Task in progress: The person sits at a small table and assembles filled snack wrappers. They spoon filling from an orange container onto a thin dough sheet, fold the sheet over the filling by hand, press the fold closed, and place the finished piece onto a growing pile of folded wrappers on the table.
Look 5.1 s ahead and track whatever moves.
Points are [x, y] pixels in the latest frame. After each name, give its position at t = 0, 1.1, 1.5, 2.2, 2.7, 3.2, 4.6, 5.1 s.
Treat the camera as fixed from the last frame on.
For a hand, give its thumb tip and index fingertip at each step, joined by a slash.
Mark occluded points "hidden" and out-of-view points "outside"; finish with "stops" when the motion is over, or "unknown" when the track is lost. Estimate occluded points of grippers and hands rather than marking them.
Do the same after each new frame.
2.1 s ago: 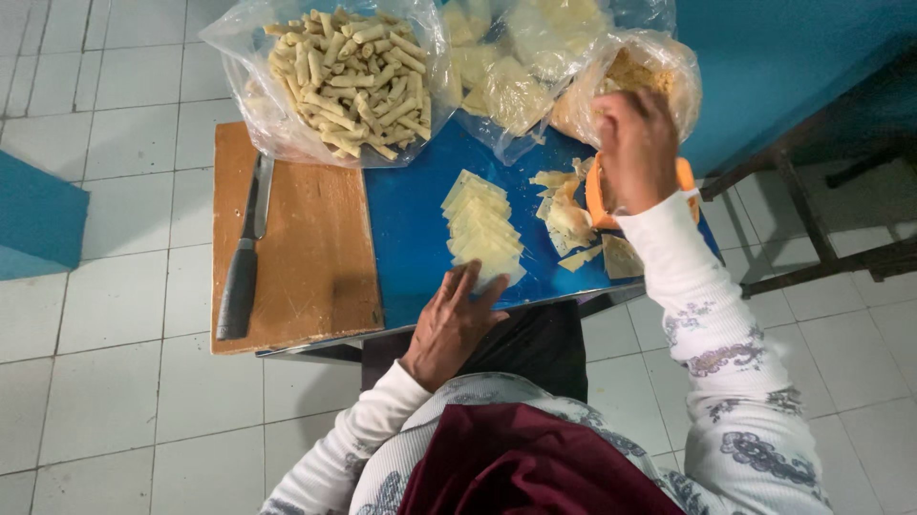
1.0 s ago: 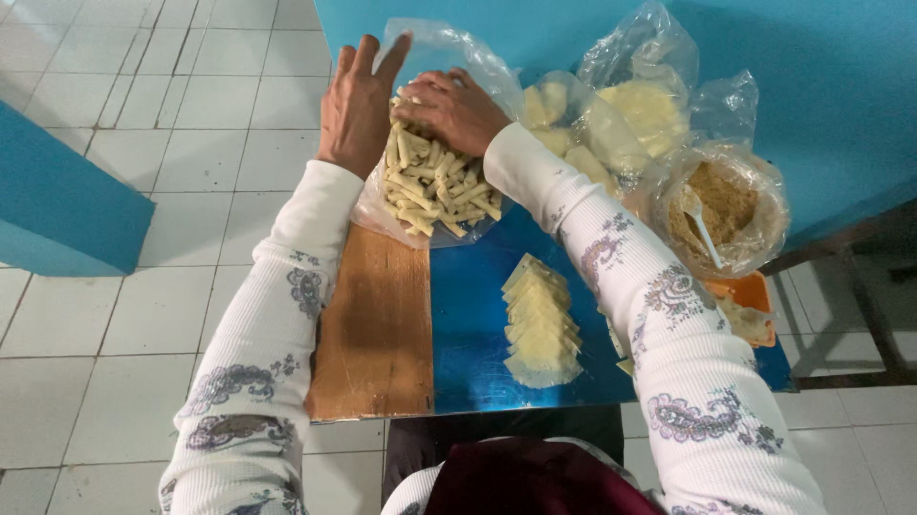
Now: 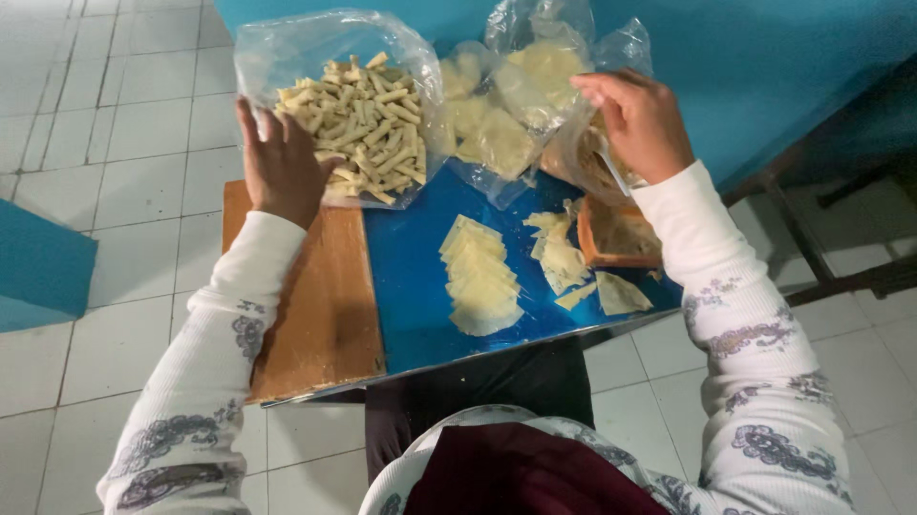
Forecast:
white plastic spoon: [609, 164] [617, 162] [631, 161] [508, 304] [526, 303] [606, 158] [618, 170] [618, 170]
clear plastic bag of rolled snacks: [348, 120] [346, 139] stops
left hand: [349, 154]/[303, 106] [465, 317]/[446, 308] [460, 316]/[453, 307] [462, 315]/[453, 290] [469, 315]/[463, 287] [476, 334]/[469, 303] [474, 318]/[479, 309] [481, 316]/[480, 311]
right hand: [599, 94]/[580, 82] [638, 173]/[636, 169] [655, 176]/[653, 168] [539, 311]/[531, 302] [578, 313]/[559, 297] [595, 200]/[582, 188] [503, 300]/[501, 295] [493, 315]/[495, 305]

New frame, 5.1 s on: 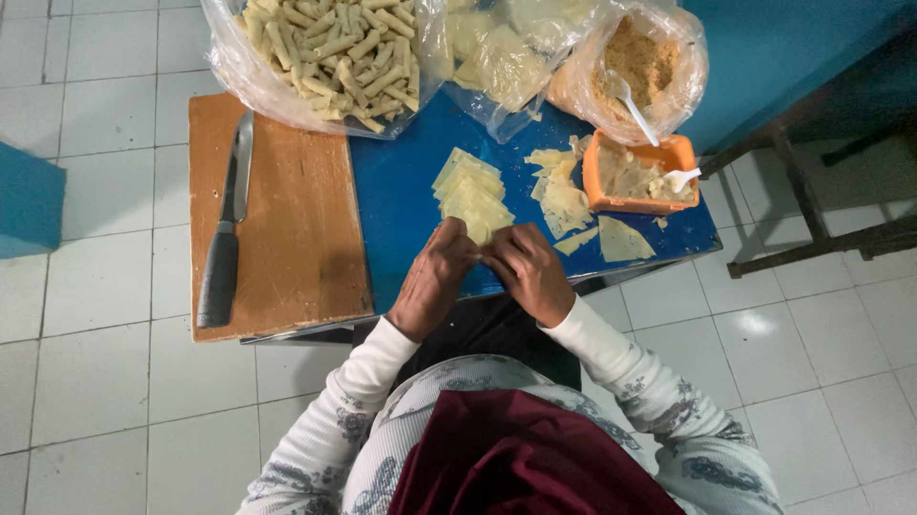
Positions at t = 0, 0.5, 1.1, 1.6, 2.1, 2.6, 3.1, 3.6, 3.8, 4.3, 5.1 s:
white plastic spoon: [632, 106] [632, 106] [632, 106] [632, 106] [632, 106] [633, 102] [635, 98] [639, 105] [642, 101] [508, 234] [505, 242]
thin pale yellow dough wrapper: [481, 252] [478, 248] [477, 242] [477, 218] [446, 113] hidden hidden hidden hidden hidden hidden
left hand: [473, 259]/[472, 254] [470, 241]/[469, 241] [465, 264]/[468, 241] [487, 278]/[481, 239] [496, 283]/[495, 243] [496, 286]/[499, 246] [491, 283]/[494, 246] [487, 283]/[493, 248] [473, 269]/[471, 240] [455, 247]/[443, 240] [460, 240]/[456, 237]
right hand: [486, 259]/[488, 249] [488, 246]/[487, 237] [507, 252]/[485, 220] [495, 222]/[474, 180] [463, 103]/[454, 61] [626, 111]/[638, 89] [655, 123]/[657, 104] [662, 121]/[659, 110] [667, 122]/[666, 111] [540, 241]/[534, 233] [546, 258]/[535, 246]

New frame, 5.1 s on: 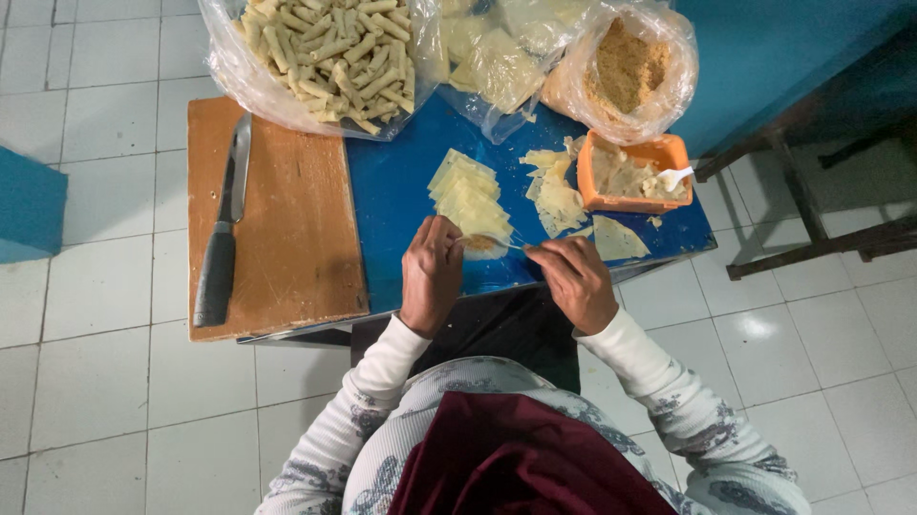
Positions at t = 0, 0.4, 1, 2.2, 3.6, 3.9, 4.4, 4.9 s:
white plastic spoon: [502, 243] [640, 96] [617, 85] stops
left hand: [457, 241]/[453, 238] [465, 244]/[459, 231] [458, 246]/[454, 230] [460, 245]/[460, 226] [470, 229]/[472, 229] [474, 239]/[470, 237] [468, 236]/[472, 229] [473, 226]/[469, 227]
right hand: [543, 259]/[531, 247] [658, 121]/[653, 103] [515, 247]/[517, 233] [507, 238]/[513, 229] [493, 232]/[490, 224] [488, 242]/[488, 233] [487, 232]/[488, 225] [499, 242]/[489, 227]

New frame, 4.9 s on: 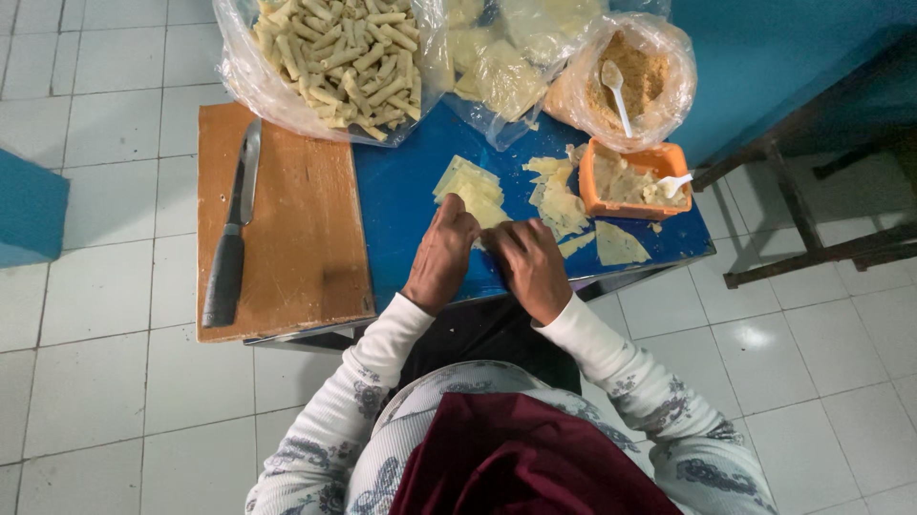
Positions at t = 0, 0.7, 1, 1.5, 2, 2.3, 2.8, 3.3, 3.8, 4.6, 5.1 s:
white plastic spoon: [618, 94] [618, 94] [618, 94] [617, 91] [616, 89] [622, 81] [619, 89] [574, 158] [499, 229] [629, 111] [620, 92]
thin pale yellow dough wrapper: [480, 237] [482, 212] [485, 206] hidden hidden hidden hidden hidden hidden hidden hidden
left hand: [476, 232]/[472, 232] [491, 277]/[486, 236] [496, 280]/[493, 239] [498, 280]/[498, 242] [497, 280]/[497, 244] [496, 280]/[497, 244] [493, 278]/[494, 244] [460, 257]/[448, 240] [450, 240]/[439, 228] [449, 239]/[450, 234] [450, 237]/[449, 236]
right hand: [501, 248]/[491, 232] [505, 210]/[479, 170] [484, 211]/[473, 163] [536, 22]/[527, 2] [619, 117]/[634, 117] [631, 95]/[645, 98] [637, 99]/[635, 101] [603, 179]/[599, 171] [525, 237]/[527, 231] [654, 134]/[656, 134] [517, 229]/[517, 217]

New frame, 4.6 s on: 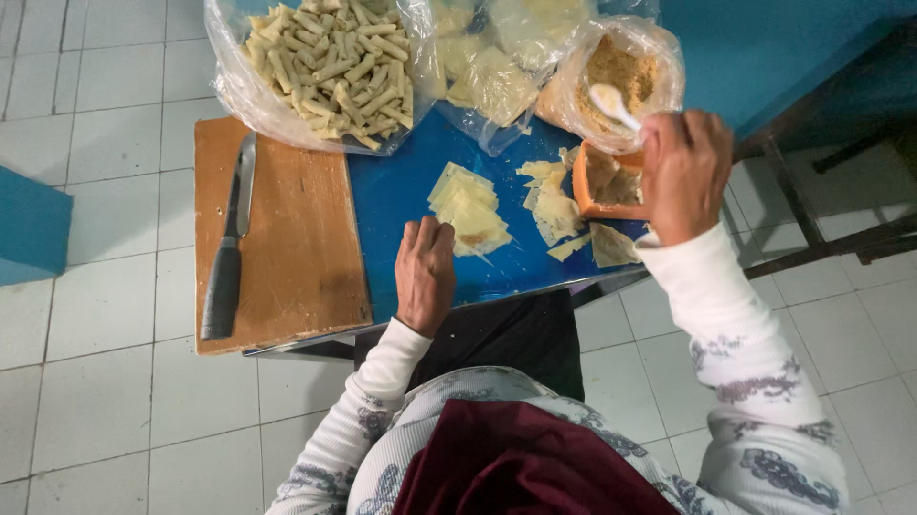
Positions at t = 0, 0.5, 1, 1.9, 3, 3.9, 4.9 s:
white plastic spoon: [620, 113] [611, 94] stops
left hand: [446, 245]/[447, 239] [447, 242]/[446, 242] [443, 239]/[440, 232] [463, 244]/[451, 225] [470, 233]/[471, 234] [468, 233]/[467, 230] [464, 249]/[462, 226]
right hand: [647, 134]/[648, 135] [513, 233]/[513, 221] [508, 236]/[509, 229] [498, 242]/[495, 235] [489, 227]/[494, 222] [481, 236]/[483, 227] [493, 237]/[473, 208]

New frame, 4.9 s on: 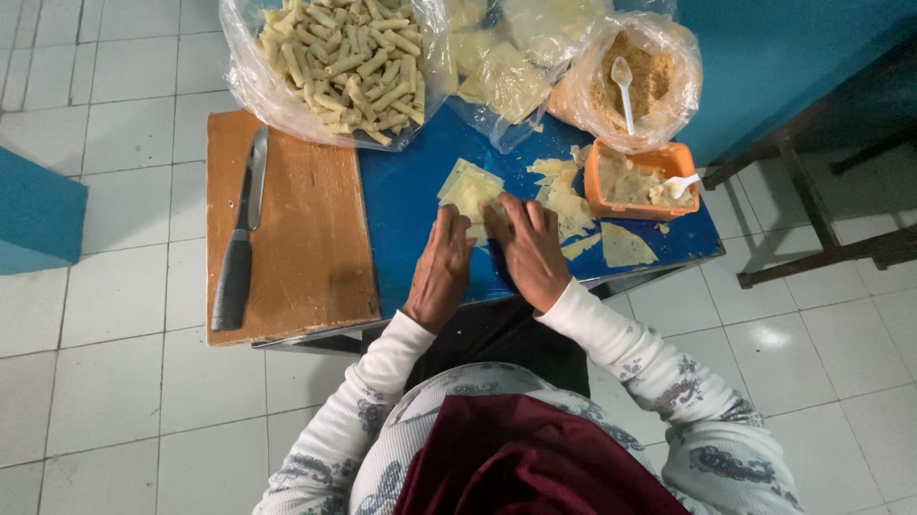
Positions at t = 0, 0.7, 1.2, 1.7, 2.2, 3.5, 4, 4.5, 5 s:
white plastic spoon: [625, 92] [625, 92] [625, 92] [626, 91] [642, 87] [494, 218] [494, 222] [519, 197] [636, 100]
thin pale yellow dough wrapper: [479, 229] [481, 199] hidden hidden hidden hidden hidden hidden hidden
left hand: [473, 246]/[471, 223] [495, 269]/[492, 231] [495, 269]/[497, 233] [493, 268]/[498, 234] [491, 268]/[497, 235] [452, 235]/[443, 234] [459, 231]/[451, 231] [468, 232]/[462, 217] [481, 249]/[469, 220]
right hand: [502, 234]/[483, 205] [483, 202]/[467, 160] [514, 37]/outside [625, 101]/[642, 105] [654, 91]/[659, 94] [516, 220]/[517, 215] [536, 233]/[523, 224] [558, 212]/[550, 200] [562, 186]/[552, 176]

